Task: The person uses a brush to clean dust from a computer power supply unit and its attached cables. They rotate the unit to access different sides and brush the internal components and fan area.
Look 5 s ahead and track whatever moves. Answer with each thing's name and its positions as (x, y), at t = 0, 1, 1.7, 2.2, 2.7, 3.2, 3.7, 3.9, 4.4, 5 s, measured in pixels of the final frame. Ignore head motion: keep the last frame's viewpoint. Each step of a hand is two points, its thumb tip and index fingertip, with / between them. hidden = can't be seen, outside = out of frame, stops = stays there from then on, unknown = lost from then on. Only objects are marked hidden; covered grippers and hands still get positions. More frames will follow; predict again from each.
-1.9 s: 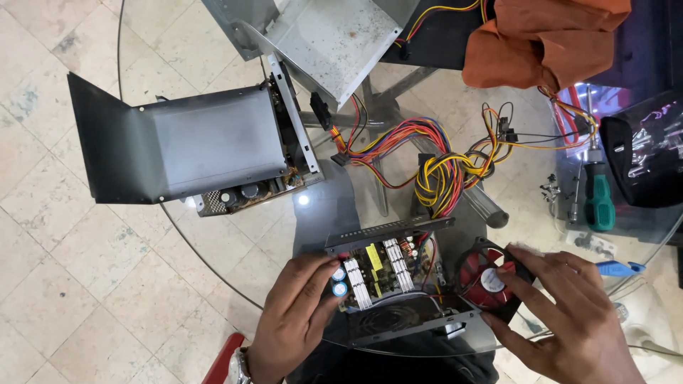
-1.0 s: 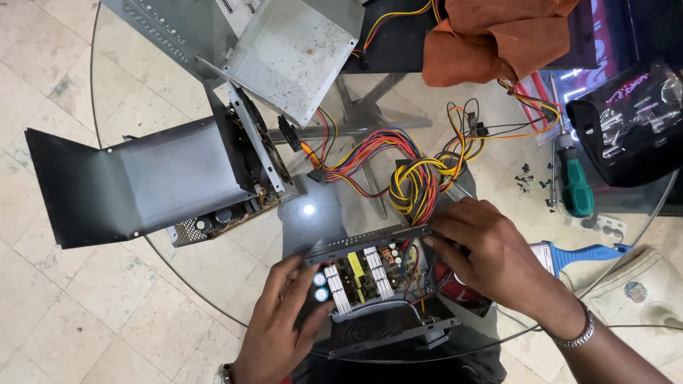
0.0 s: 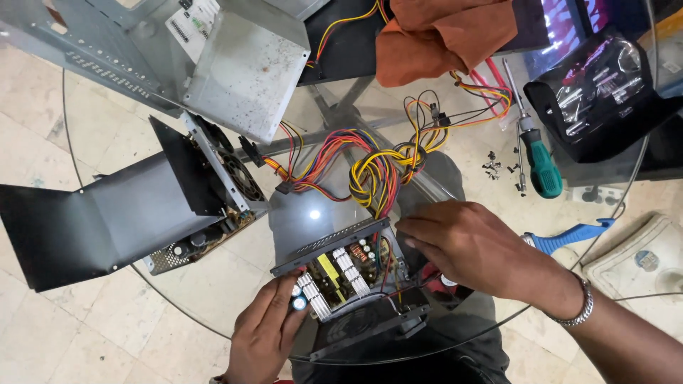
open black power supply unit: (350, 286) (330, 281) (327, 277) (325, 263) (321, 256) (346, 282) (352, 280) (351, 280) (352, 280) (340, 279)
left hand: (306, 308)/(293, 276) (289, 308)/(272, 283) (287, 304)/(269, 276) (277, 274)/(268, 246) (280, 260)/(262, 227) (297, 320)/(270, 282) (285, 291)/(266, 267) (284, 287)/(260, 274) (290, 293)/(270, 274) (294, 289)/(276, 272)
right hand: (408, 239)/(403, 235) (387, 248)/(390, 250) (378, 247)/(394, 257) (376, 257)/(389, 256) (378, 250)/(386, 255) (393, 253)/(400, 252) (396, 256)/(401, 255) (395, 253)/(405, 258) (393, 253)/(399, 256) (467, 260)/(460, 249)

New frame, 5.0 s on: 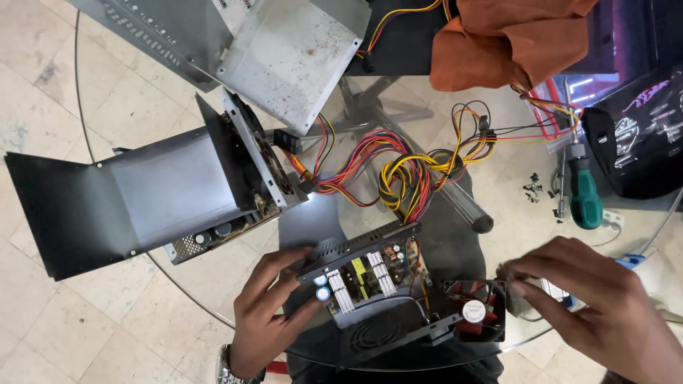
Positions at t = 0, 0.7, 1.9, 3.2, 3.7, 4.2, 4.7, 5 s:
open black power supply unit: (376, 290) (379, 292) (370, 303) (359, 295) (373, 300) (380, 299) (369, 292) (373, 295)
blue-handled paintbrush: (571, 286) (559, 274) (584, 270) (386, 315) (449, 303) (451, 274) (545, 179) (503, 165)
left hand: (326, 294)/(309, 275) (290, 299)/(291, 294) (361, 361)/(334, 306) (366, 355)/(339, 320) (367, 349)/(343, 307) (369, 349)/(346, 302) stops
right hand: (517, 288)/(509, 275) (542, 299)/(540, 285) (605, 293)/(610, 269) outside/(303, 369) (380, 366)/(358, 338) (383, 318)/(379, 298) (463, 249)/(470, 232) (454, 215)/(448, 190)

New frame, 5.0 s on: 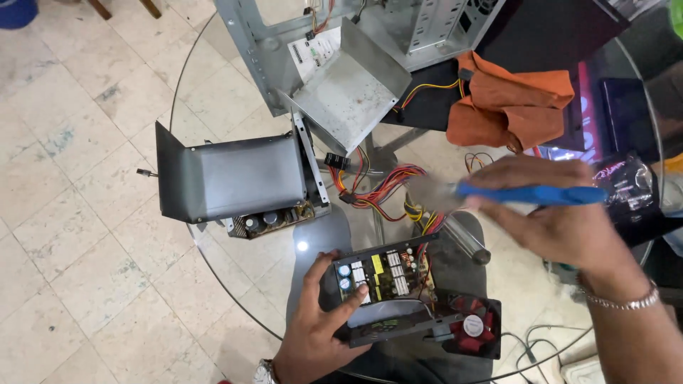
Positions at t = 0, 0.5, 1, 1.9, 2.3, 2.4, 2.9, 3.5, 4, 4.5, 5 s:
bundle of colored power cables: (414, 197) (414, 197) (414, 197) (414, 197) (414, 197) (473, 167) (460, 147) (421, 136) (421, 128) (418, 136) (415, 133)
blue-handled paintbrush: (499, 194) (484, 171) (477, 167) (489, 131) (624, 154) (645, 169) (551, 207) (528, 187) (527, 193) (571, 160) (595, 135)
left hand: (380, 331)/(366, 284) (380, 335)/(365, 284) (383, 331)/(367, 280) (381, 347)/(362, 279) (491, 234)/(456, 203) (493, 219)/(459, 171) (441, 179)/(442, 172) (445, 158)/(433, 151) (449, 157)/(437, 154) (436, 163)/(444, 134) (432, 158)/(442, 127)
right hand: (465, 208)/(461, 191) (451, 181)/(442, 170) (462, 169)/(457, 162) (454, 150)/(450, 132) (587, 145)/(600, 135) (606, 155)/(618, 149) (543, 198)/(554, 182) (512, 182)/(521, 175) (505, 198)/(504, 186) (518, 180)/(522, 172) (543, 157)/(544, 151)

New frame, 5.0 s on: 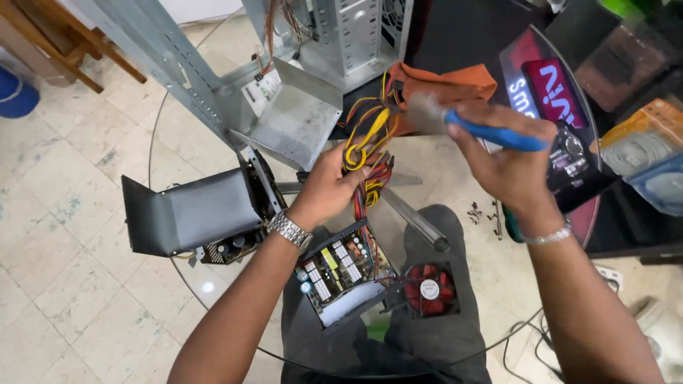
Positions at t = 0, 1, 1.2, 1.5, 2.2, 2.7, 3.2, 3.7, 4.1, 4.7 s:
red and black cooling fan: (430, 289) (461, 293) (467, 294) (423, 239) (360, 281) (346, 255) (364, 267) (366, 272) (361, 281) (387, 250)
bundle of colored power cables: (364, 149) (375, 179) stops
blue-handled paintbrush: (475, 128) (560, 305) (565, 316) (537, 306) (485, 308) (390, 376) outside outside outside outside
left hand: (371, 168)/(375, 141) (447, 303)/(452, 260) (463, 294)/(456, 254) (456, 258)/(426, 211) (356, 288)/(357, 240) (320, 261)/(339, 238) (343, 270)/(347, 237) (345, 267)/(356, 235) (355, 284)/(362, 233) (382, 253)/(385, 207)
right hand: (441, 153)/(443, 148) (534, 284)/(540, 279) (545, 298)/(544, 295) (518, 292)/(525, 276) (468, 314)/(468, 304) outside outside outside outside outside

